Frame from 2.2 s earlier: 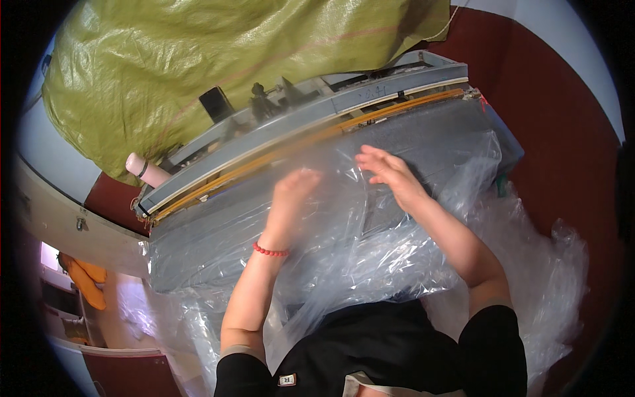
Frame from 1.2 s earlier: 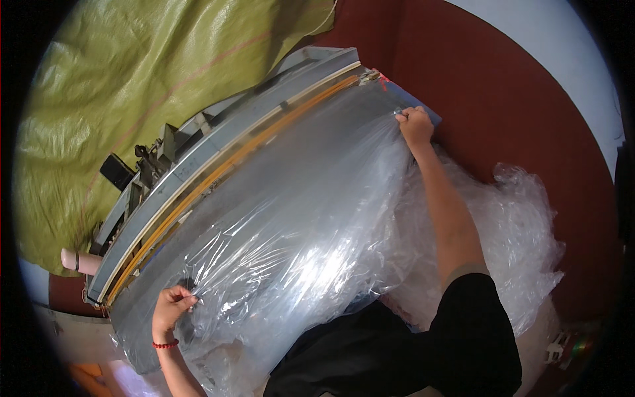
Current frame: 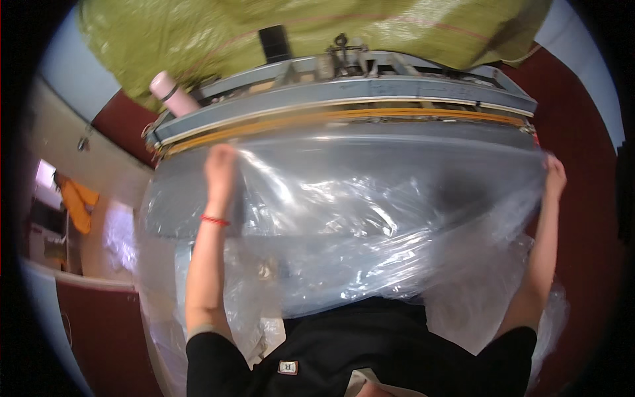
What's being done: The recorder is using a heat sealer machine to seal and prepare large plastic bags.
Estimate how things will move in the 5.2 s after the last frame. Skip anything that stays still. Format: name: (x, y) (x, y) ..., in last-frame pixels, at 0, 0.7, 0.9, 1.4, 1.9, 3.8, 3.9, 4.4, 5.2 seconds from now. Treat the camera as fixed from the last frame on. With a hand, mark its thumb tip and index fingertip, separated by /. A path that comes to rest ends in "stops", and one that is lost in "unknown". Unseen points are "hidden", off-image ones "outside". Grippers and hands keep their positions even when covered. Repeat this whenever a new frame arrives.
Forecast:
large clear plastic bag: (357, 218) (355, 191) (356, 188) (323, 212) (328, 238) (361, 245) (358, 247) (356, 250) (360, 202)
left hand: (230, 150)/(233, 152) (202, 140)/(202, 146) (194, 143)/(194, 145) (182, 169)/(178, 167) (242, 190)/(243, 191) (264, 219)/(251, 188) (265, 208)/(253, 187) (246, 173)/(239, 171) (197, 141)/(198, 146)
right hand: (550, 158)/(548, 157) (499, 120)/(502, 122) (504, 121)/(507, 124) (394, 107)/(402, 85) (434, 146)/(437, 149) (542, 218)/(540, 223) (543, 218)/(541, 222) (548, 216)/(545, 215) (501, 118)/(502, 121)

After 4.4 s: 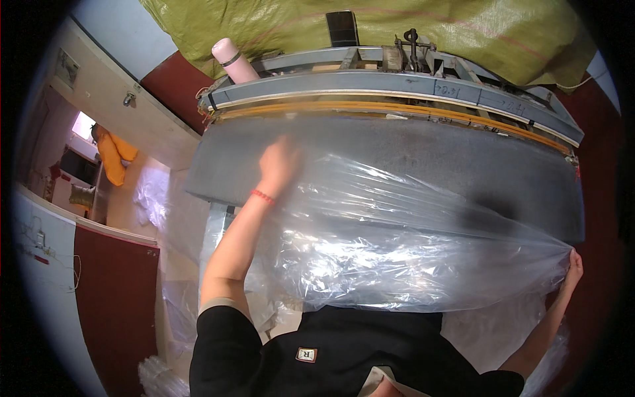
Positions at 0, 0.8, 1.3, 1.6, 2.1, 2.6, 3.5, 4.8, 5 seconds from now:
large clear plastic bag: (392, 243) (406, 196) (409, 191) (399, 201) (421, 231) (350, 210) (351, 238) (345, 269) (371, 256)
left hand: (300, 148)/(293, 145) (251, 110)/(252, 116) (241, 112)/(243, 114) (247, 115)/(246, 116) (362, 295)/(366, 278) (173, 207)/(174, 201) (325, 152)/(319, 145) (189, 240)/(188, 230) (223, 240)/(221, 220)
right hand: (574, 251)/(571, 250) (549, 141)/(549, 145) (554, 145)/(555, 147) (573, 176)/(582, 174) (572, 245)/(573, 240) (459, 102)/(450, 98) (337, 155)/(327, 140) (599, 256)/(598, 254) (599, 264)/(599, 261)

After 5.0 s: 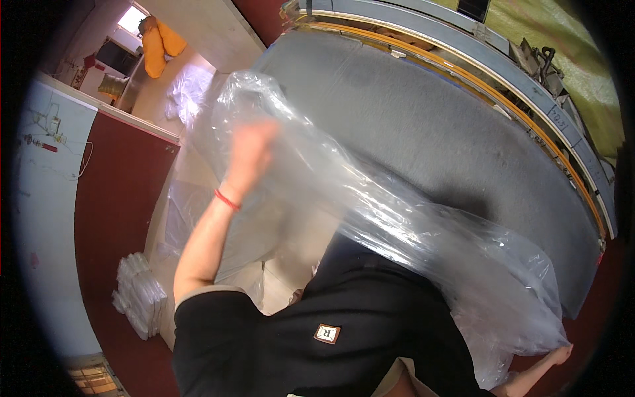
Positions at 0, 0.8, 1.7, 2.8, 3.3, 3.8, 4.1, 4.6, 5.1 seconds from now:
large clear plastic bag: (392, 223) (340, 226) (383, 185) (491, 221) (514, 242) (490, 229) (457, 206) (424, 193) (427, 191)
left hand: (267, 156)/(275, 133) (144, 94)/(145, 89) (251, 83)/(242, 72) (523, 275)/(523, 274) (507, 333)/(513, 338) (355, 205)/(356, 172) (220, 83)/(224, 72) (391, 145)/(400, 110) (427, 111)/(424, 85)
right hand: (569, 347)/(570, 345) (582, 319)/(582, 318) (579, 305)/(579, 303) (588, 273)/(584, 277) (588, 270)/(584, 272) (588, 277)/(589, 274) (587, 277)/(584, 277) (588, 278)/(584, 278) (586, 284)/(582, 284)

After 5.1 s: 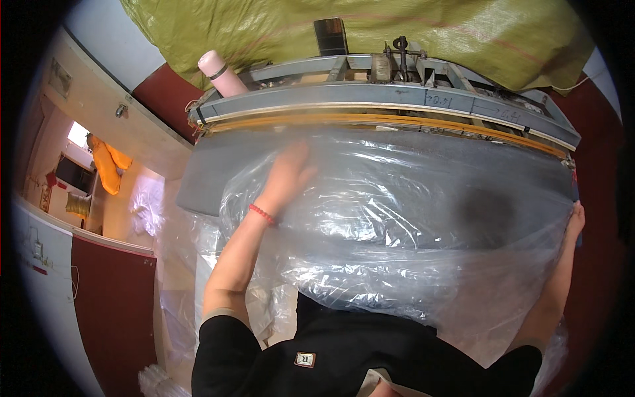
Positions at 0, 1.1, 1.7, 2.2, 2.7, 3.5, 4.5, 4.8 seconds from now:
large clear plastic bag: (377, 223) (400, 206) (403, 205) (378, 217) (329, 271) (365, 238) (432, 224) (453, 230)
left hand: (316, 169)/(306, 147) (243, 124)/(244, 130) (237, 126)/(235, 127) (239, 152)/(241, 152) (229, 221)/(234, 213) (116, 153)/(104, 147) (491, 300)/(513, 268) (496, 317)/(500, 315)
right hand: (577, 202)/(572, 205) (548, 146)/(545, 151) (558, 151)/(554, 153) (587, 187)/(592, 185) (301, 185)/(306, 176) (594, 238)/(593, 243) (576, 211)/(578, 217) (576, 213)/(576, 214)

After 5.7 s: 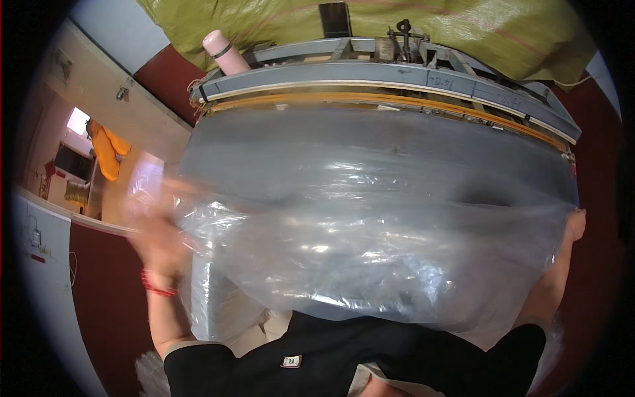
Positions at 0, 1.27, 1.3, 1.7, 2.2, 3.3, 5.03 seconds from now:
large clear plastic bag: (362, 243) (363, 242) (364, 241) (370, 239) (380, 220) (394, 197) (351, 229)
left hand: (190, 222)/(184, 185) (247, 186)/(242, 173) (247, 183)/(243, 171) (276, 161)/(273, 149) (244, 124)/(247, 125) (218, 111)/(221, 112) (133, 142)/(130, 137)
right hand: (579, 208)/(580, 211) (576, 202)/(578, 205) (577, 202)/(578, 206) (584, 209)/(579, 205) (600, 203)/(595, 199) (558, 142)/(554, 145) (593, 235)/(592, 237)

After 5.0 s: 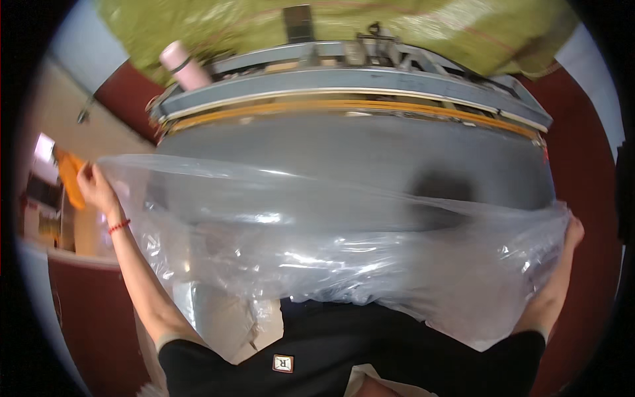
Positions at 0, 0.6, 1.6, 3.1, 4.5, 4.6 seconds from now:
large clear plastic bag: (337, 243) (401, 229) (361, 228) (338, 226) (383, 184) (385, 182)
left hand: (103, 168)/(99, 163) (169, 152)/(166, 148) (230, 211)/(254, 173) (251, 164)/(238, 146) (178, 122)/(180, 132) (180, 121)/(182, 132)
right hand: (573, 214)/(572, 216) (550, 185)/(552, 188) (551, 185)/(555, 185) (551, 184)/(553, 186) (529, 131)/(529, 137) (531, 132)/(531, 138)

